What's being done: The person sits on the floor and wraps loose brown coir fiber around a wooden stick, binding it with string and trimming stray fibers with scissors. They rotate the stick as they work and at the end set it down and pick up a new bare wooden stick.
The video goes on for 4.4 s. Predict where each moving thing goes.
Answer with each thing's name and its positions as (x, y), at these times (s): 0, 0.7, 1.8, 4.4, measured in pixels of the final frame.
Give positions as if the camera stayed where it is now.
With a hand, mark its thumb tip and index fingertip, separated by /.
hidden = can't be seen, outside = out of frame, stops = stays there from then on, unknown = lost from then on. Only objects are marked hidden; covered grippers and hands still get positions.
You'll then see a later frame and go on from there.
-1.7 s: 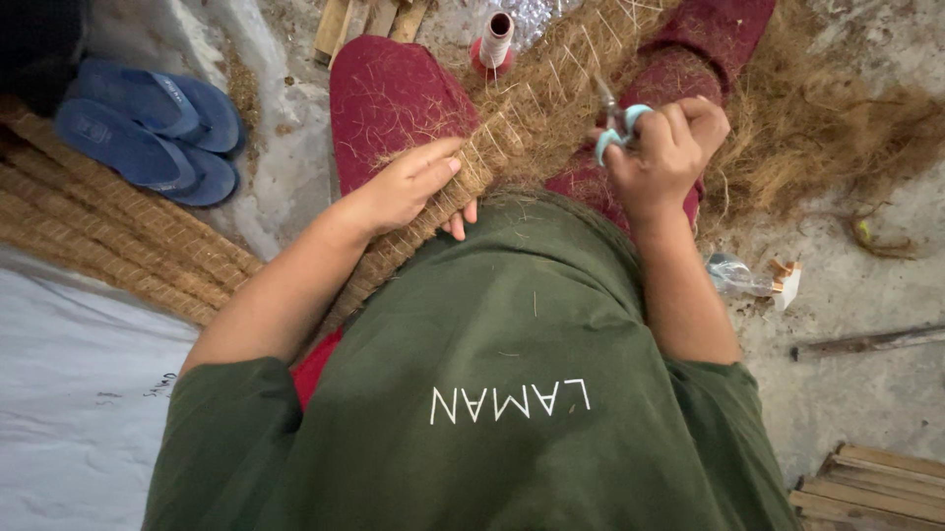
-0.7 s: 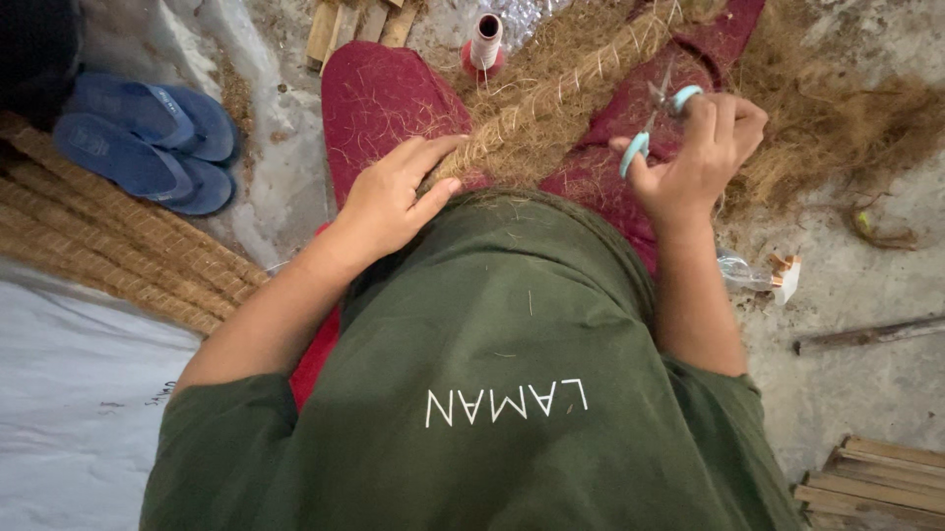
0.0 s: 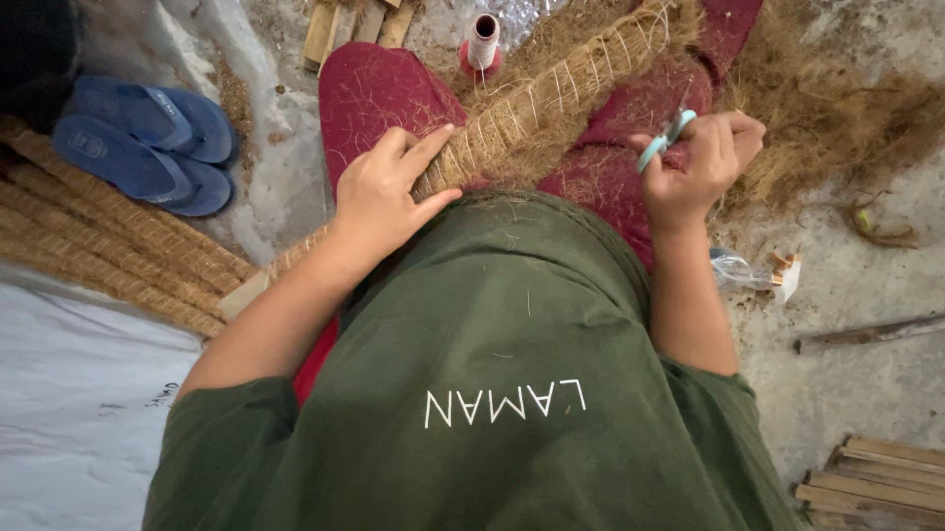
coir-wrapped stick bound with string: (461, 159) (441, 165) (396, 176) outside
scissors with light blue handles: (664, 133) (619, 122) (563, 153) (582, 45)
left hand: (457, 200)/(448, 129) (447, 194)/(448, 130) (445, 155)/(468, 120) outside
right hand: (630, 128)/(676, 137) (611, 139)/(650, 138) (555, 187)/(591, 148) (560, 36)/(584, 29)

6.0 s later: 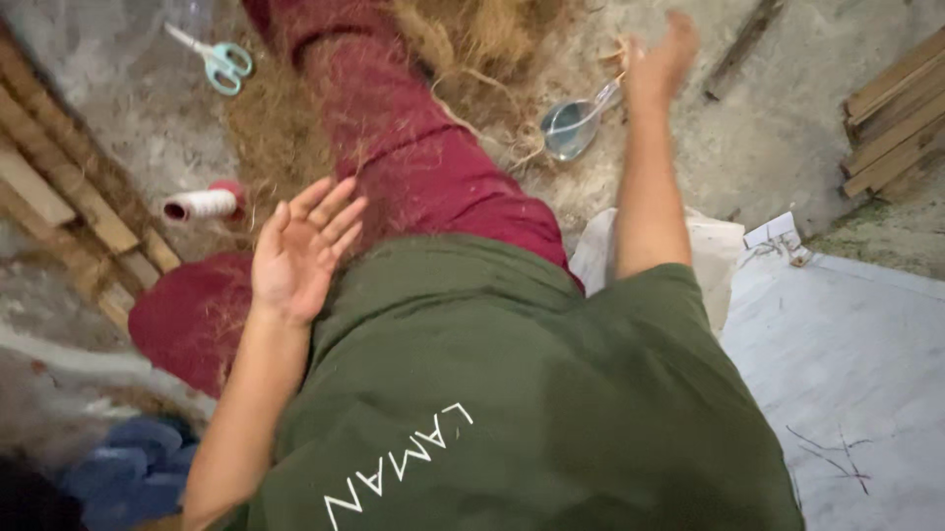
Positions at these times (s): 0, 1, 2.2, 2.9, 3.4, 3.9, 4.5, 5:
bare flat wooden stick: (750, 37) (775, 11) (294, 127) (126, 316) (26, 318) (103, 222) (231, 178) (239, 158)
clump of loose brown coir fiber: (480, 37) (480, 37) (480, 37) (480, 37) (480, 37) (480, 37) (480, 37) outside
left hand: (275, 188)/(334, 165) (275, 185)/(313, 174) outside/(100, 54) outside outside outside (103, 290)/(107, 227) (112, 282)/(120, 219)
right hand: (649, 3)/outside (738, 11)/(748, 35) (529, 187)/(517, 200) (365, 0)/(354, 28) (304, 55)/(291, 24) (462, 30)/(458, 10) (418, 41)/outside outside

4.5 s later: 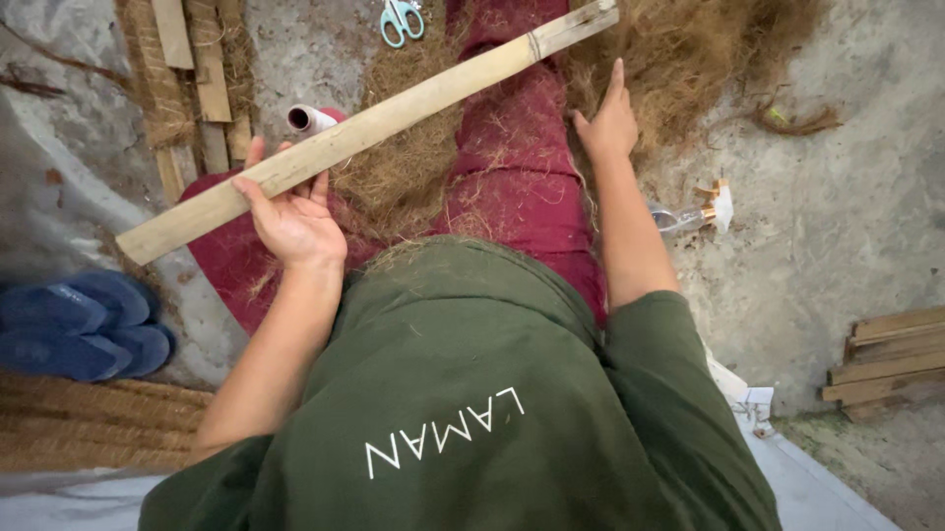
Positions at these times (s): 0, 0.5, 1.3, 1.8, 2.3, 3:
bare flat wooden stick: (376, 125) (387, 112) (392, 128) (401, 134) (417, 147) (435, 136)
clump of loose brown coir fiber: (679, 59) (712, 76) (644, 105) (665, 107) (846, 153) (693, 111)
left hand: (200, 157)/(229, 101) (207, 152)/(240, 100) (223, 155)/(260, 104) (254, 149)/(295, 108) (313, 126)/(355, 94) (341, 94)/(391, 78)
right hand: (562, 93)/(625, 21) (732, 71)/(759, 36) (663, 117)/(708, 68) (695, 111)/(706, 96) (924, 121)/outside (682, 131)/(692, 95)

